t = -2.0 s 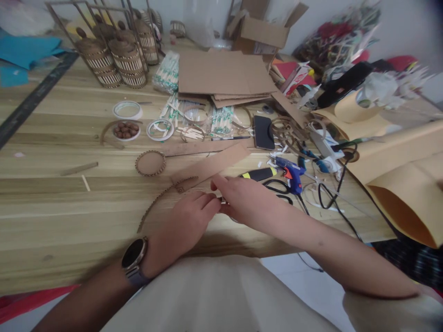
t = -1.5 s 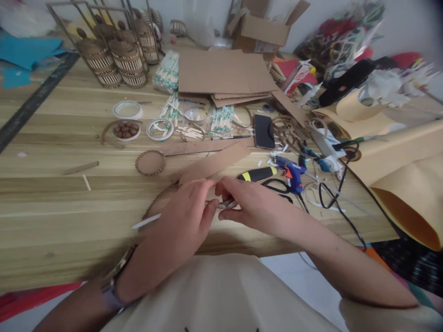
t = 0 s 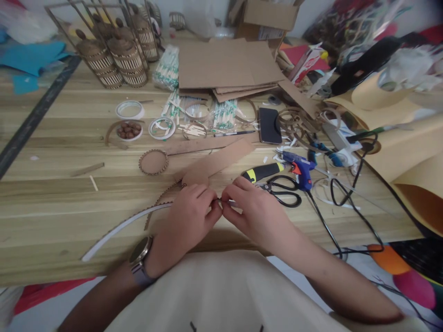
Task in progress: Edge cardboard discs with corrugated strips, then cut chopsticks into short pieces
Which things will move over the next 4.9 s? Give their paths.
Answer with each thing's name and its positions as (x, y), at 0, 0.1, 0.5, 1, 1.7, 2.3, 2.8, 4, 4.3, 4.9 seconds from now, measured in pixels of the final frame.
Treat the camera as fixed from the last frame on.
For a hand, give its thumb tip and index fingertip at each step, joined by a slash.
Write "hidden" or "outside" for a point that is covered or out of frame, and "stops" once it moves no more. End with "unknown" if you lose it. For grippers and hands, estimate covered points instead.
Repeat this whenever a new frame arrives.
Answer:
corrugated cardboard strip lined with tape: (145, 212) (149, 208) (162, 207) (215, 179) (203, 182) (158, 224) (160, 206) (216, 195) (220, 194) (218, 201)
thin roll of double-sided tape: (234, 205) (234, 205) (234, 203) (229, 201) (227, 203) (241, 160) stops
black-handled scissors: (278, 190) (278, 190) (278, 190) (278, 190) (278, 190) (278, 190) (278, 190) (272, 211) (254, 222) (253, 224)
left hand: (213, 200)/(214, 209) (211, 198)/(213, 207) (203, 190)/(206, 196) (217, 180)/(216, 190) (205, 183)/(205, 187) (213, 195)/(215, 200) (218, 205)/(219, 212) (222, 194)/(222, 203) (226, 193)/(226, 202) (228, 199)/(230, 205)
right hand: (225, 201)/(226, 205) (225, 200)/(225, 205) (231, 199)/(227, 207) (240, 191)/(241, 196) (233, 207)/(234, 205) (226, 192)/(224, 193) (230, 203)/(227, 207) (271, 217)/(263, 198) (236, 229)/(242, 208) (232, 230)/(235, 208)

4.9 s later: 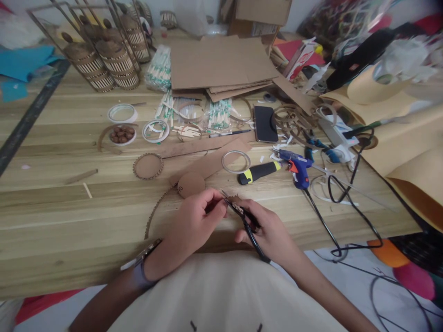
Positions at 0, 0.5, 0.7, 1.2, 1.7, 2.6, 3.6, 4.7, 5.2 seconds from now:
corrugated cardboard strip lined with tape: (213, 205) (217, 205) (216, 205) (213, 203) (155, 239) (171, 207) (153, 206) (141, 215) (150, 225)
black-handled scissors: (249, 227) (253, 229) (252, 228) (258, 221) (255, 213) (239, 218) (236, 223) (239, 216) (243, 207)
left hand: (223, 202)/(226, 208) (229, 203)/(229, 212) (229, 202)/(230, 213) (225, 199)/(225, 207) (225, 206)/(224, 199) (217, 211)/(220, 216) (217, 195)/(215, 200) (208, 202)/(211, 197) (211, 218)/(227, 203)
right hand: (228, 234)/(231, 211) (232, 235)/(232, 212) (235, 235)/(233, 216) (242, 221)/(246, 208) (247, 216)/(248, 199) (242, 223)/(228, 205) (220, 202)/(214, 199) (246, 219)/(241, 211) (214, 217)/(208, 219)

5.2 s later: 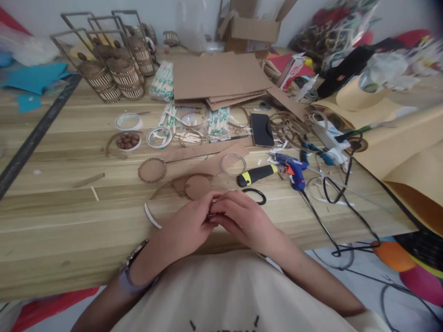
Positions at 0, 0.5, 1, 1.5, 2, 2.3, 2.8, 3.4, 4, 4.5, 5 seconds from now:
corrugated cardboard strip lined with tape: (155, 222) (262, 191) (232, 208) (226, 190) (255, 193) (257, 191) (264, 183) (278, 170) (225, 163) (218, 165) (216, 166)
right hand: (215, 214)/(209, 216) (306, 185)/(311, 189) (297, 208)/(300, 227) (307, 191)/(304, 176) (214, 191)/(202, 184) (218, 191)/(207, 185) (226, 192)/(214, 190) (232, 193)/(218, 195) (219, 184)/(206, 182) (213, 193)/(213, 200) (214, 194)/(215, 203)

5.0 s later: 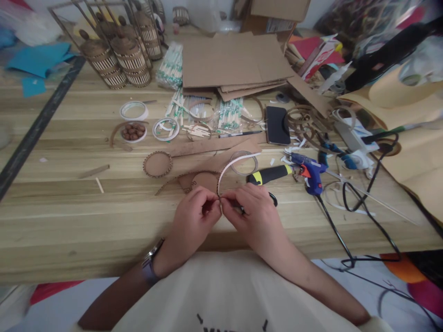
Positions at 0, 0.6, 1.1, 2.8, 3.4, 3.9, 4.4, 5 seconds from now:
corrugated cardboard strip lined with tape: (228, 166) (228, 165) (227, 166) (228, 192) (195, 203) (165, 214) (155, 224) (184, 222)
white tape backing paper: hidden hidden hidden (279, 167) (319, 148) (287, 160) hidden hidden
left hand: (214, 200)/(216, 207) (212, 200)/(216, 208) (213, 201)/(217, 209) (186, 217)/(182, 224) unknown
right hand: (224, 197)/(224, 205) (223, 197)/(223, 203) (225, 198)/(223, 204) (283, 180)/(278, 176) (326, 149)/(323, 137) (289, 151)/(287, 155) (210, 224)/(208, 221) (229, 229)/(222, 227)

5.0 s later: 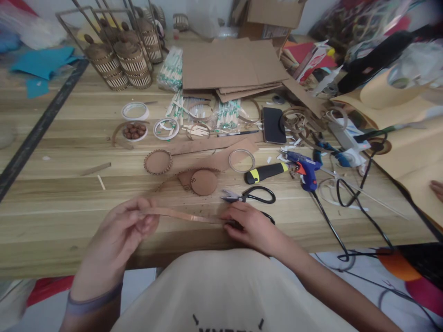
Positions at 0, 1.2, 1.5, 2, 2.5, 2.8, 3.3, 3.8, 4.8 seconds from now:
corrugated cardboard strip lined with tape: (183, 216) (219, 206) (216, 206) (216, 206) (198, 209) stops
plain cardboard disc: (204, 182) (207, 180) (208, 182) (216, 201) (207, 204) (207, 204) (206, 203) stops
left hand: (149, 216)/(141, 221) (206, 191)/(199, 180) (199, 183)/(200, 182) (187, 209)/(187, 195) (181, 211)/(181, 207) (181, 211)/(181, 208) (182, 209)/(181, 210) stops
right hand: (228, 224)/(220, 222) (247, 202)/(242, 201) (242, 199)/(239, 193) (218, 205)/(216, 203) (212, 206)/(210, 208) stops

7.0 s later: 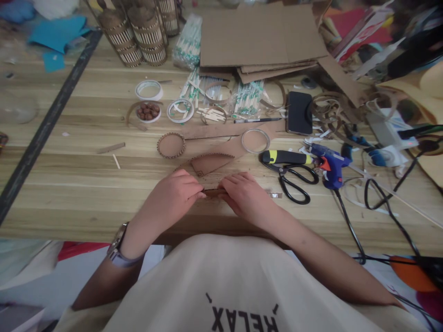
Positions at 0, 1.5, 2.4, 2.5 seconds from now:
left hand: (204, 190)/(198, 200) (205, 189)/(205, 172) (213, 187)/(217, 179) (208, 182)/(216, 179)
right hand: (220, 193)/(221, 195) (221, 193)/(221, 196) (216, 189)/(212, 187) (220, 191)/(214, 184)

